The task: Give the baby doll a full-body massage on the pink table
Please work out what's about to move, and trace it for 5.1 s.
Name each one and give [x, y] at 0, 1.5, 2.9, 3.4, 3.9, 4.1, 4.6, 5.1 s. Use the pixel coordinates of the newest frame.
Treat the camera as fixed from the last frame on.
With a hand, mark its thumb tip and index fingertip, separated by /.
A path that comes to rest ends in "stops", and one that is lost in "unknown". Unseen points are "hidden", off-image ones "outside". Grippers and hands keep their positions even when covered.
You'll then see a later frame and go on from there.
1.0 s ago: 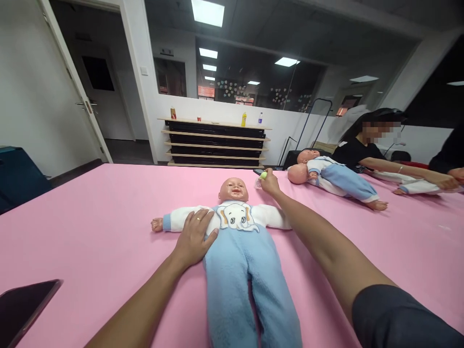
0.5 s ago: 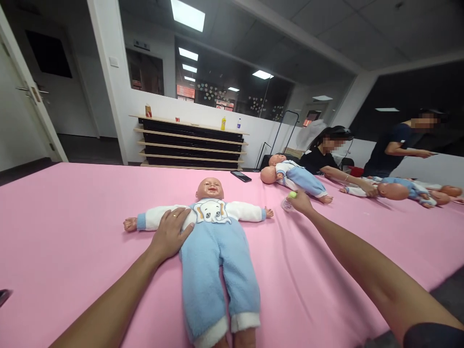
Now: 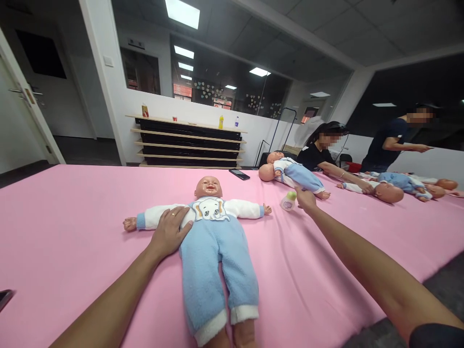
small bottle with green cap: hidden [316, 208] [292, 202] stops
left hand: [191, 222]/[191, 209] [201, 195]/[227, 187] [286, 193]/[293, 197] unknown

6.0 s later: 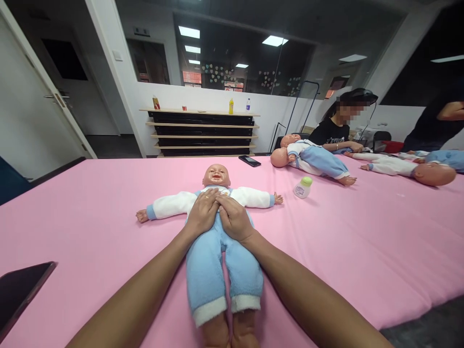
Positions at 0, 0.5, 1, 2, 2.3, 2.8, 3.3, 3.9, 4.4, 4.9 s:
left hand: [217, 202]/[223, 193] [205, 201]/[210, 197] [218, 209]/[222, 195] [205, 204]/[211, 196] [213, 205]/[218, 197] [217, 205]/[225, 197] [206, 200]/[209, 192] [214, 206]/[221, 198] [212, 202]/[216, 192] [207, 206]/[214, 194]
right hand: [222, 210]/[213, 198] [214, 215]/[204, 202] [218, 208]/[215, 193] [219, 214]/[207, 206] [219, 208]/[215, 195] [227, 203]/[226, 198] [216, 213]/[208, 208] [223, 204]/[223, 191] [225, 206]/[223, 198] [220, 207]/[215, 195]

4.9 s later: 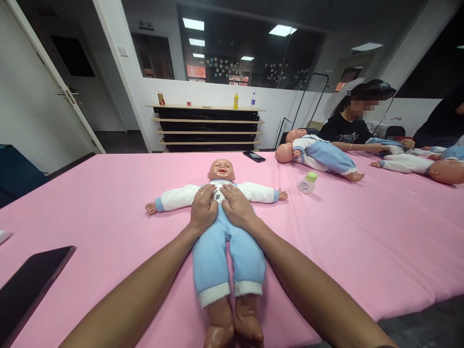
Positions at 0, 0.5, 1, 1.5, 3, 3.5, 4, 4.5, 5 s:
left hand: [212, 198]/[219, 187] [219, 198]/[227, 189] [210, 196]/[215, 185] [222, 201]/[231, 193] [220, 197]/[226, 189] [214, 195]/[217, 186] [216, 197]/[220, 190] [223, 200]/[230, 193] [217, 196]/[220, 187]
right hand: [224, 200]/[219, 189] [229, 197]/[231, 190] [223, 202]/[215, 194] [228, 197]/[231, 186] [229, 196]/[230, 186] [223, 203]/[215, 195] [225, 198]/[222, 187] [228, 197]/[231, 186] [226, 201]/[221, 193]

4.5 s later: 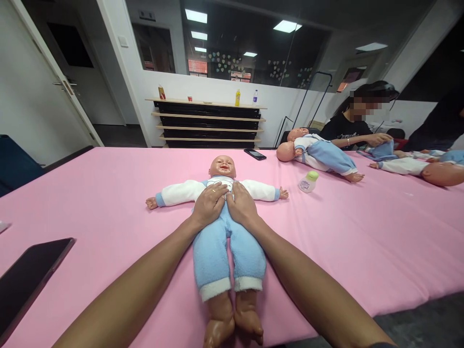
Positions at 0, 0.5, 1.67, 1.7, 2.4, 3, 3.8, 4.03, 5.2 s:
left hand: [224, 196]/[231, 190] [218, 192]/[221, 183] [225, 195]/[232, 187] [224, 194]/[231, 186] [216, 193]/[222, 185] [224, 196]/[233, 190] [214, 192]/[220, 182] [220, 196]/[228, 188] [220, 195]/[227, 187]
right hand: [229, 193]/[232, 183] [227, 197]/[222, 189] [233, 193]/[230, 183] [232, 193]/[229, 183] [224, 196]/[220, 185] [234, 193]/[232, 184] [225, 197]/[219, 187] [228, 195]/[224, 184] [226, 196]/[223, 184]

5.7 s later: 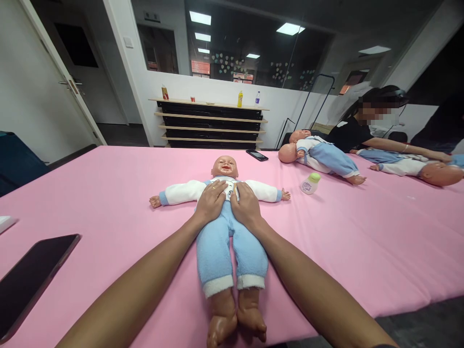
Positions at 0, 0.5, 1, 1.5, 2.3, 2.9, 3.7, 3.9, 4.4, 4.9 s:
left hand: [224, 193]/[231, 185] [217, 192]/[223, 182] [226, 196]/[236, 191] [222, 192]/[227, 183] [224, 196]/[232, 189] [223, 192]/[228, 183] [224, 198]/[232, 189] [228, 198]/[238, 192] [221, 193]/[228, 185] [219, 195]/[226, 190]
right hand: [234, 193]/[232, 185] [228, 196]/[222, 187] [235, 192]/[234, 183] [234, 195]/[230, 185] [231, 193]/[231, 183] [232, 196]/[227, 188] [231, 194]/[229, 184] [236, 192]/[234, 186] [230, 198]/[224, 194] [228, 195]/[224, 186]

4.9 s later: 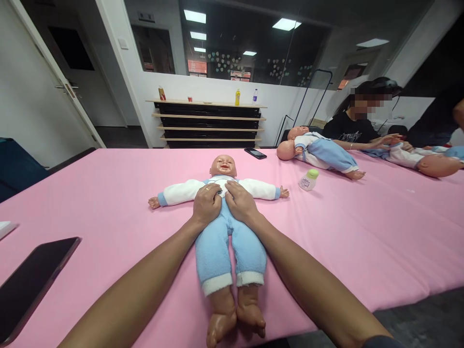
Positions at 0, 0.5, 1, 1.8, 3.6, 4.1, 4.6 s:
left hand: [218, 194]/[224, 189] [212, 187]/[213, 180] [195, 185]/[190, 189] [170, 184]/[167, 192] [207, 179]/[214, 170] [194, 181]/[180, 168] unknown
right hand: [227, 194]/[222, 185] [243, 188]/[241, 181] [258, 186]/[257, 184] [275, 184]/[278, 188] [232, 192]/[231, 178] [264, 180]/[263, 176] [250, 182]/[256, 170]

